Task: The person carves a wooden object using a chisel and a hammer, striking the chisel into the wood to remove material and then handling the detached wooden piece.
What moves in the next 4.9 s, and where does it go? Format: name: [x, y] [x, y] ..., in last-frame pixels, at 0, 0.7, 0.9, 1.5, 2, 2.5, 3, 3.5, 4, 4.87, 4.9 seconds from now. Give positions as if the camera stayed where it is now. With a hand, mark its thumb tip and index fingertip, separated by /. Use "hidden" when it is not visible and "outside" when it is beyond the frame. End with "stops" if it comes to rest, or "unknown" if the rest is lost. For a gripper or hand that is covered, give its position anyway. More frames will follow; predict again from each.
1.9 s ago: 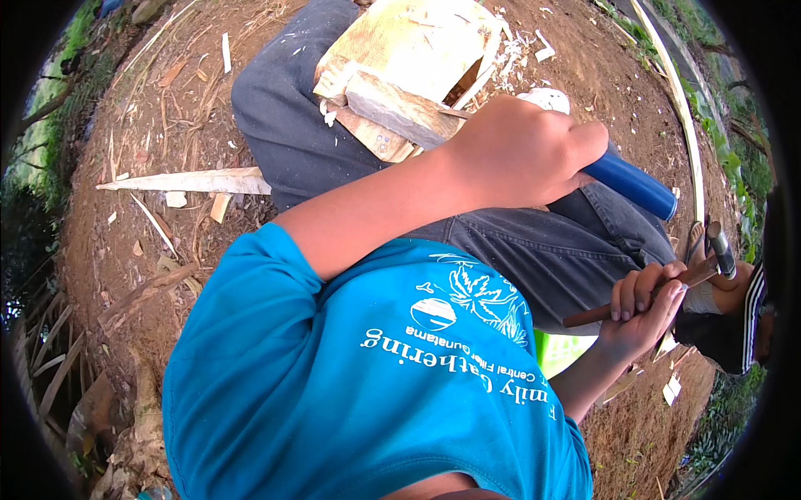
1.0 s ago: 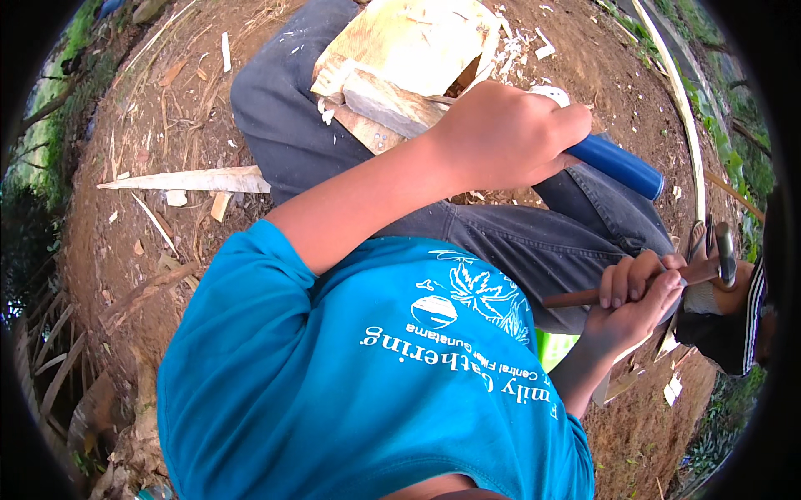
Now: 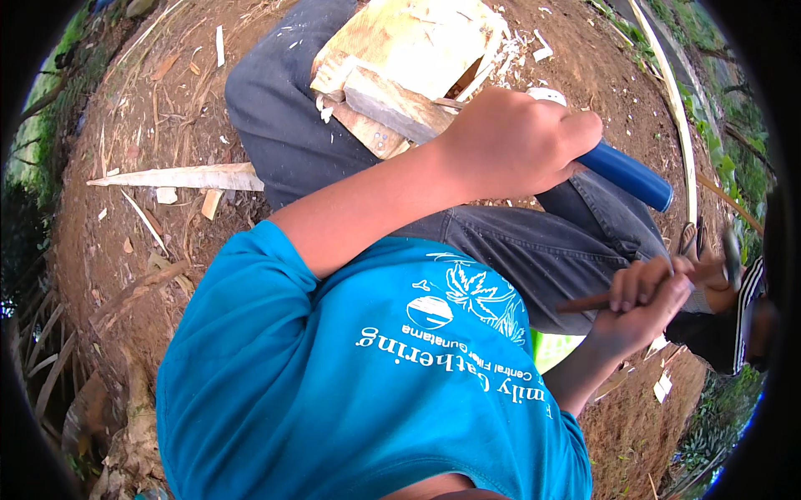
blue-handled chisel: [601, 160] [592, 149] [587, 147] [594, 166] [591, 156] [594, 161] [577, 148] [586, 161] [566, 136] stops
hammer with wooden handle: [685, 279] [675, 265] [668, 255] [676, 263] [678, 268] [685, 279] [676, 267] [655, 256] [663, 251] [636, 236] [636, 235]
left hand: [571, 159]/[569, 139] [564, 152]/[560, 129] [559, 147]/[556, 128] [560, 162]/[564, 143] [548, 149]/[549, 133] [559, 156]/[562, 137] [545, 148]/[541, 128] [553, 160]/[556, 139] [532, 132]/[530, 115] [528, 137]/[529, 120] [527, 137]/[528, 120]
right hand: [679, 272]/[663, 253] [658, 252]/[645, 241] [663, 253]/[651, 241] [674, 265]/[661, 247] [676, 272]/[663, 254] [678, 291]/[667, 263] [674, 272]/[660, 251] [640, 263]/[630, 248] [654, 251]/[640, 240] [628, 245]/[616, 233] [627, 245]/[615, 232]

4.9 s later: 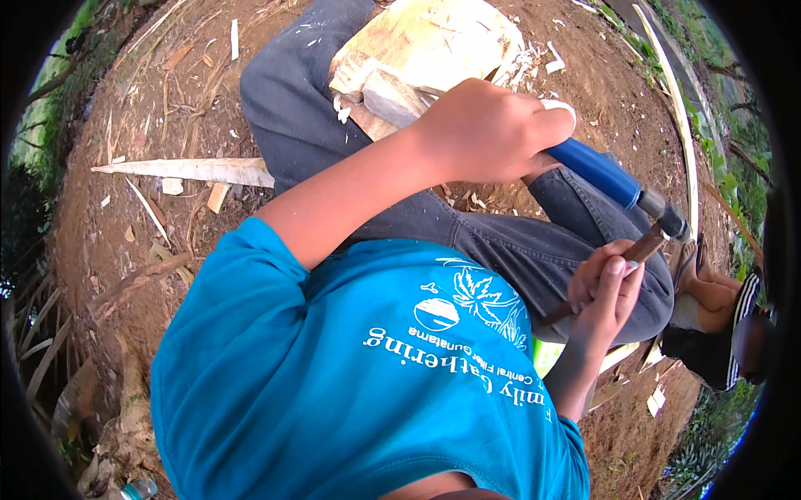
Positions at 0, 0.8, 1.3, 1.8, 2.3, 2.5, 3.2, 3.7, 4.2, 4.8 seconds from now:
blue-handled chisel: [573, 154] [577, 162] [601, 165] [596, 171] [583, 157] [580, 154] [557, 136] [572, 153] [571, 147] [551, 120]
hammer with wooden handle: [640, 251] [647, 250] [661, 273] [669, 298] [640, 262] [641, 256] [658, 270] [654, 258] [656, 279] [645, 253]
left hand: [541, 151]/[544, 135] [541, 157]/[551, 140] [574, 171]/[572, 147] [571, 167]/[571, 148] [559, 161]/[564, 141] [560, 159]/[565, 138] [532, 137]/[538, 123] [553, 154]/[556, 139] [554, 149]/[555, 133] [525, 119]/[524, 105]
right hand: [630, 261]/[619, 247] [653, 264]/[625, 236] [666, 289]/[642, 261] [665, 306]/[644, 272] [637, 275]/[612, 255] [644, 278]/[619, 253] [652, 269]/[630, 243] [658, 272]/[632, 246] [656, 286]/[634, 256] [645, 263]/[622, 234]

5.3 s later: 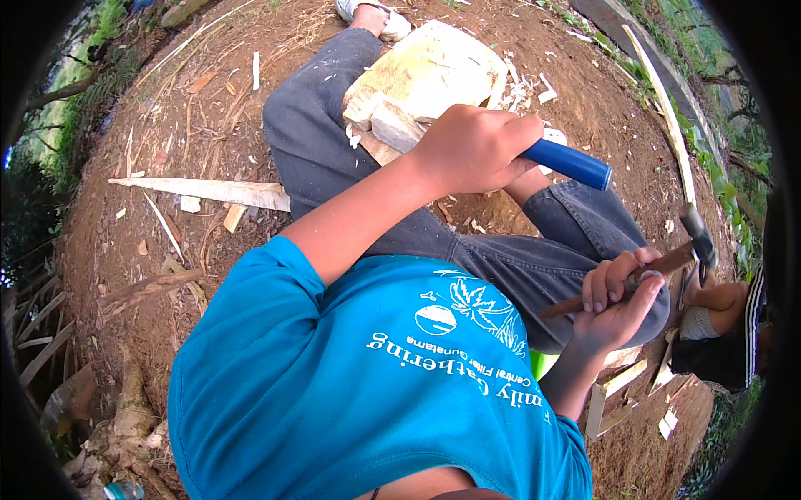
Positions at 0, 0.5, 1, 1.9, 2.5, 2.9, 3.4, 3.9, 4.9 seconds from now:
blue-handled chisel: [547, 154] [540, 145] [524, 129] [518, 119] [524, 120] [513, 114] [498, 114] [572, 190] [595, 211]
hammer with wooden handle: [656, 267] [611, 228] [621, 216] [630, 209] [612, 214] [592, 195] [608, 204] [643, 231] [666, 280]
left hand: [528, 160]/[525, 142] [515, 146]/[512, 129] [506, 135]/[500, 118] [500, 129]/[494, 110] [503, 130]/[497, 110] [497, 125]/[489, 107] [484, 118]/[475, 103] [546, 187]/[548, 171] [564, 205]/[570, 193]
right hand: [659, 275]/[634, 246] [607, 240]/[582, 225] [619, 223]/[594, 206] [630, 214]/[602, 195] [613, 219]/[585, 206] [601, 201]/[576, 192] [601, 202]/[575, 188] [651, 240]/[626, 220] [676, 276]/[666, 253]

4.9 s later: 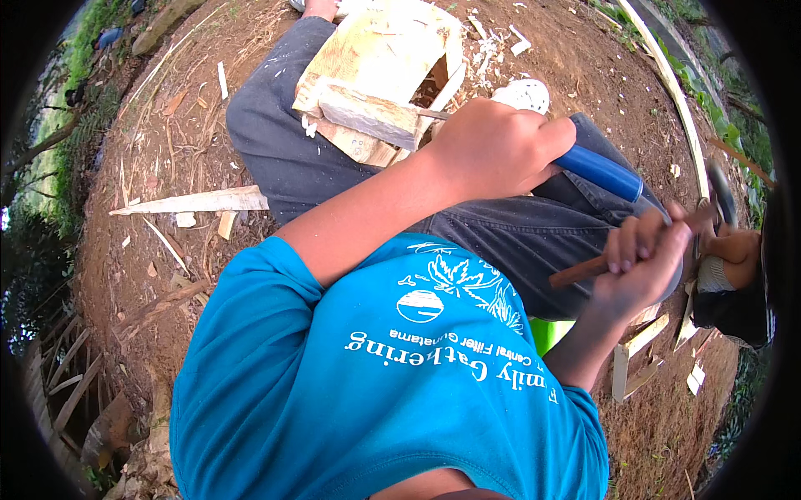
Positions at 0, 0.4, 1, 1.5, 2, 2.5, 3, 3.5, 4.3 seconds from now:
blue-handled chisel: [578, 160] [571, 164] [554, 124] [578, 136] [582, 131] [577, 136] [555, 122] [581, 134] [579, 134]
hammer with wooden handle: [673, 234] [616, 229] [632, 232] [676, 253] [683, 247] [658, 235] [629, 220] [648, 220] [656, 214]
left hand: [542, 158]/[545, 142] [541, 158]/[541, 142] [533, 132]/[523, 113] [551, 142]/[550, 119] [556, 140]/[551, 115] [548, 142]/[545, 121] [537, 131]/[522, 110] [554, 140]/[544, 122] [545, 139]/[541, 119]
right hand: [684, 227]/[669, 201] [632, 237]/[608, 227] [635, 238]/[614, 227] [683, 260]/[665, 238] [688, 253]/[667, 231] [659, 238]/[637, 222] [640, 230]/[616, 213] [655, 231]/[631, 214] [661, 222]/[636, 202]

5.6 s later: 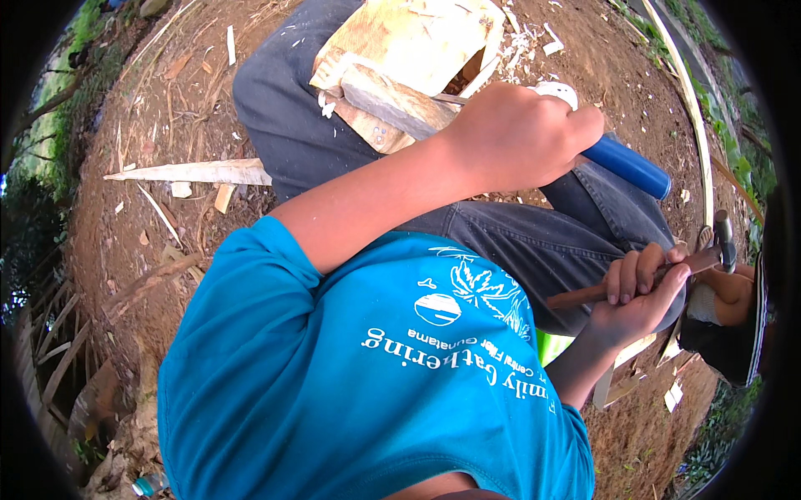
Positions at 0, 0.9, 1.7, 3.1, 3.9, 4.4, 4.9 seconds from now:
blue-handled chisel: [605, 151] [585, 118] [541, 91] [578, 138] [566, 118] [554, 116] [530, 104]
hammer with wooden handle: [682, 265] [684, 246] [619, 197] [672, 224] [663, 228] [623, 216] [626, 201]
left hand: [564, 149]/[569, 129] [564, 132]/[544, 103] [523, 101]/[508, 83] [568, 168]/[536, 127] [559, 143]/[522, 105] [543, 140]/[518, 103] [512, 120]/[497, 89]
right hand: [675, 261]/[656, 242] [681, 249]/[659, 228] [623, 203]/[599, 199] [675, 233]/[651, 213] [649, 228]/[628, 218] [636, 226]/[612, 217] [631, 207]/[609, 205]

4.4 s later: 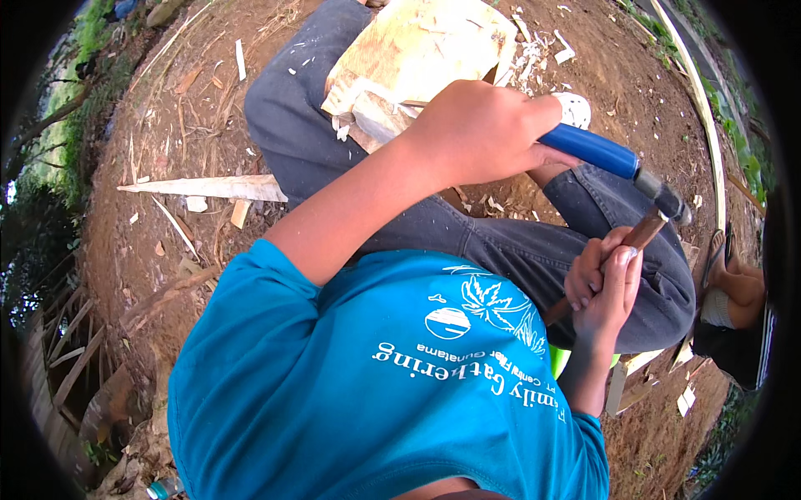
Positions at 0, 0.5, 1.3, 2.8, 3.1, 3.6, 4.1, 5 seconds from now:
blue-handled chisel: [568, 140] [544, 127] [599, 198] [612, 179] [608, 173] [567, 141] [538, 125] [562, 138]
hammer with wooden handle: [635, 240] [638, 223] [633, 241] [628, 227] [627, 230] [657, 227] [628, 232] [686, 240]
left hand: [557, 164]/[532, 127] [526, 143]/[511, 112] [591, 224]/[582, 180] [585, 187]/[583, 165] [581, 179]/[576, 158] [551, 152]/[538, 133] [519, 128]/[510, 114] [548, 146]/[538, 134]
right hand: [647, 251]/[624, 240] [643, 230]/[621, 227] [648, 243]/[626, 226] [664, 251]/[624, 211] [661, 248]/[622, 210] [671, 257]/[637, 224] [634, 245]/[607, 227] [691, 252]/[671, 229]

